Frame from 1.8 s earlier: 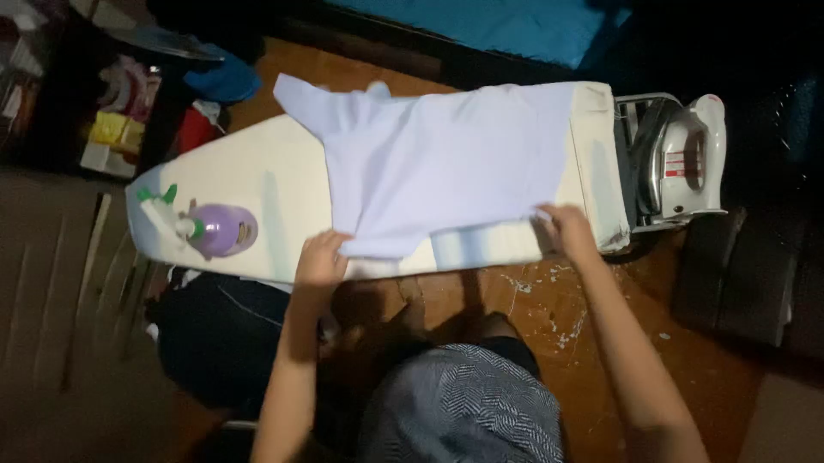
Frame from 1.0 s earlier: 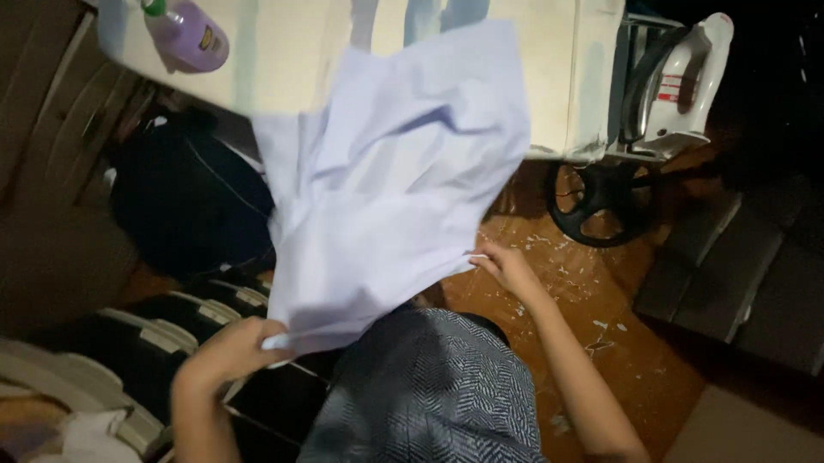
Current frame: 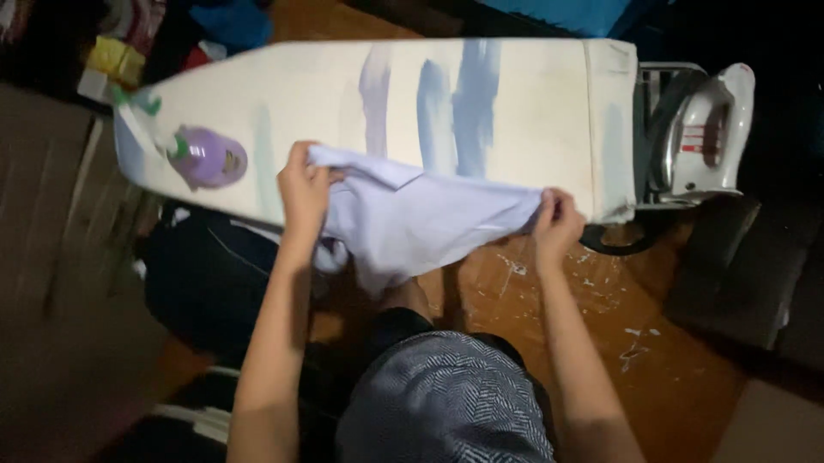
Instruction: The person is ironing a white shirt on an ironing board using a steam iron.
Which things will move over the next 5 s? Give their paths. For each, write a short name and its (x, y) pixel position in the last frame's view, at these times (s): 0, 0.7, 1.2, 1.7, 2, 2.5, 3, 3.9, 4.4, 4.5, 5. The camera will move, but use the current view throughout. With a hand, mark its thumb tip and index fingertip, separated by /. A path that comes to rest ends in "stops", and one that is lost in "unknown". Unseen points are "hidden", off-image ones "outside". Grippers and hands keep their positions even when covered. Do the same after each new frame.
pale lavender-white shirt: (412, 216) (432, 150) (432, 163) (434, 155) (437, 154) (445, 144) (445, 148) stops
left hand: (323, 165)/(322, 148) (345, 167)/(311, 146) (294, 203)/(298, 194) (345, 142)/(335, 142) (342, 110)/(331, 117) (358, 66)/(351, 42) (391, 113)/(370, 79) (393, 190)/(366, 165) (422, 170)/(399, 140) (413, 169)/(387, 139) (277, 189)/(236, 172)
right hand: (546, 193)/(548, 193) (572, 155)/(598, 141) (574, 181)/(598, 157) (578, 179)/(580, 150) (568, 136)/(573, 100) (575, 72)/(569, 48) (538, 99)/(554, 62) (588, 183)/(600, 188) (523, 165)/(545, 125) (531, 165)/(556, 125) (374, 164)/(380, 106)

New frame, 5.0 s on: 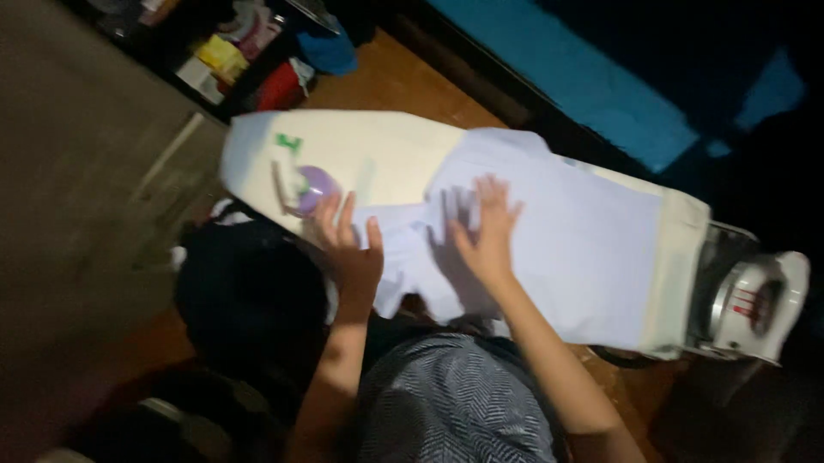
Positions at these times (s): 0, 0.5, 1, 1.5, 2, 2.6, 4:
purple spray bottle: (309, 189) (301, 174) (405, 248) (529, 351) (500, 272) (476, 351) (451, 314)
left hand: (372, 220)/(348, 196) (275, 160)/(278, 148) (375, 216)/(390, 191) (446, 268)/(460, 246) (467, 277)/(470, 245) (432, 310)/(438, 284) (393, 261)/(391, 242)
right hand: (452, 225)/(479, 181) (272, 154)/(283, 115) (391, 208)/(408, 189) (548, 309)/(550, 317) (505, 219)/(510, 224) (467, 342)/(477, 333) (431, 292)/(440, 283)

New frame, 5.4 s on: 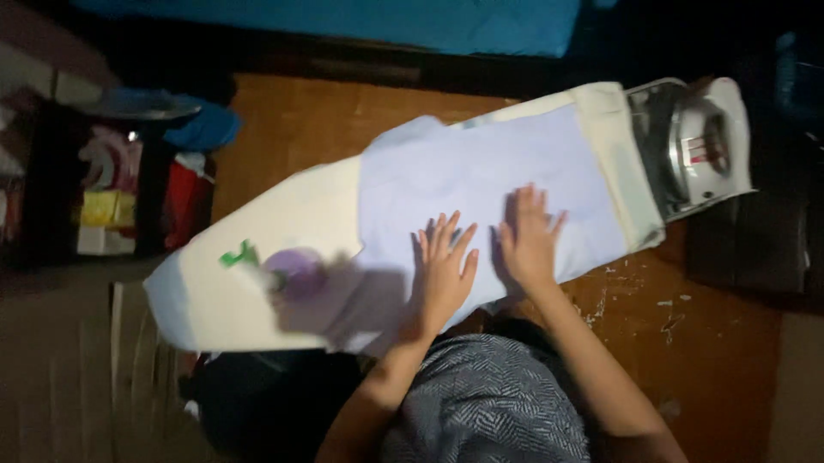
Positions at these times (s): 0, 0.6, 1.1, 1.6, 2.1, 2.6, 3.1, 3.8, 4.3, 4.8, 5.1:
white and silver steam iron: (706, 148) (738, 118) (725, 124) (708, 153) (600, 229) (585, 210) (570, 238) (503, 270) (454, 275) (436, 249) (442, 174)
left hand: (476, 252)/(474, 223) (533, 214)/(517, 180) (709, 148)/(696, 114) (678, 172)/(650, 131) (566, 204)/(578, 176) (517, 210)/(512, 175) (381, 263)/(362, 243) (370, 266)/(365, 264) (369, 283)/(365, 281) (374, 268)/(365, 254) (392, 244)/(366, 225)
right hand: (497, 226)/(519, 186) (722, 135)/(772, 101) (694, 155)/(685, 147) (673, 196)/(669, 174) (584, 249)/(586, 220) (582, 212)/(590, 197) (587, 241)/(577, 217) (514, 266)/(513, 247) (466, 269)/(467, 252) (441, 236)/(446, 225) (456, 152)/(458, 159)

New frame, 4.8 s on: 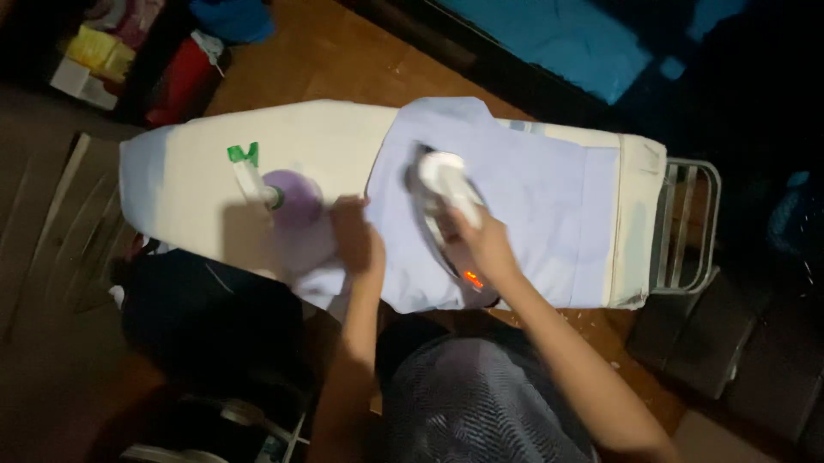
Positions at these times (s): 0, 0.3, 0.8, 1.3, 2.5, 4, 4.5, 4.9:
white and silver steam iron: (451, 216) (489, 151) (522, 158) (460, 200) (466, 192) (434, 189) (454, 177) (440, 248)
left hand: (373, 216)/(370, 198) (401, 201)/(385, 170) (400, 203)/(382, 173) (372, 213)/(364, 206) (370, 210)/(362, 207) (365, 223)/(364, 208) (369, 224)/(365, 215) (363, 220)/(362, 222)
right hand: (455, 211)/(461, 206) (506, 139)/(501, 150) (542, 145)/(532, 154) (469, 196)/(467, 203) (474, 188)/(487, 210) (425, 185)/(446, 210) (455, 168)/(458, 194) (437, 260)/(441, 254)

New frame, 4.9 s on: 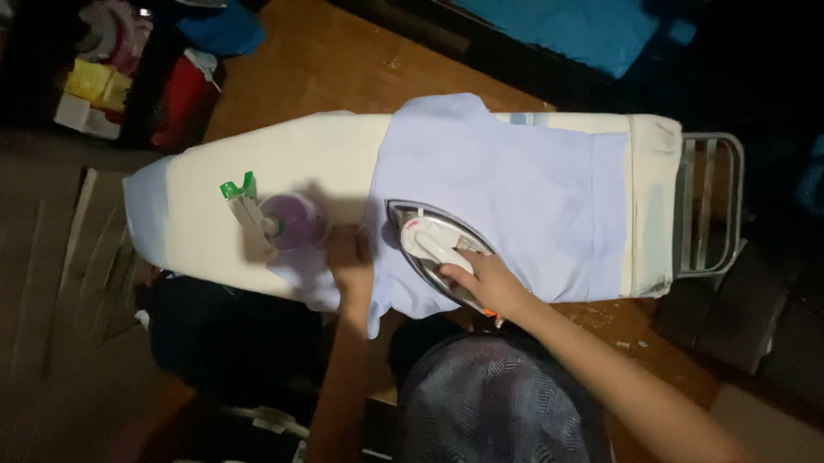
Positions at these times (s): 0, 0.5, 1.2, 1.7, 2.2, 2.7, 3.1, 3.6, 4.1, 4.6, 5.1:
white and silver steam iron: (442, 253) (463, 211) (585, 258) (597, 157) (508, 221) (551, 192) (459, 202) (456, 207) (475, 255) (461, 259) (516, 242)
left hand: (362, 232)/(361, 233) (355, 234)/(355, 229) (372, 217)/(363, 225) (366, 213)/(360, 222) (378, 218)/(365, 224) (383, 238)/(371, 235) (388, 255)/(366, 241) (366, 270)/(367, 253) (369, 273)/(347, 246) stops
right hand: (440, 267)/(444, 259) (463, 211)/(474, 194) (608, 264)/(615, 253) (624, 134)/(622, 139) (519, 215)/(523, 230) (569, 184)/(578, 199) (462, 198)/(480, 209) (460, 198)/(470, 213) (480, 253)/(492, 246) (467, 261)/(479, 246) (533, 232)/(546, 244)

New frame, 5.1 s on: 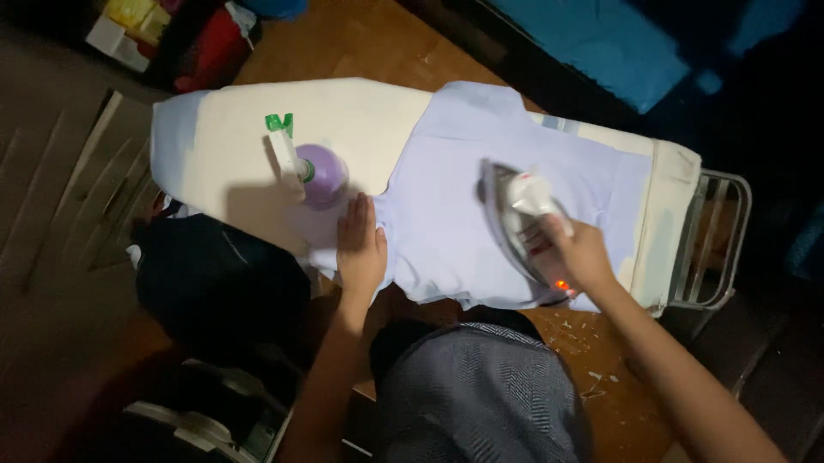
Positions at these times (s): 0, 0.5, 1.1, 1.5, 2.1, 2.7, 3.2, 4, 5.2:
white and silver steam iron: (528, 228) (499, 227) (542, 222) (586, 156) (613, 316) (632, 175) (583, 262) (565, 215) (608, 285)
left hand: (380, 230)/(367, 198) (381, 231)/(369, 198) (407, 235)/(368, 193) (407, 235)/(367, 196) (390, 187)/(364, 171) (380, 166)/(372, 166) (453, 224)/(438, 236) (484, 271)/(490, 257) (484, 268)/(489, 251)
right hand: (547, 219)/(555, 236) (514, 230)/(520, 242) (559, 225)/(557, 234) (606, 138)/(586, 163) (630, 337)/(619, 331) (656, 171)/(633, 196) (598, 272)/(595, 268) (575, 219)/(573, 225) (628, 290)/(622, 298)

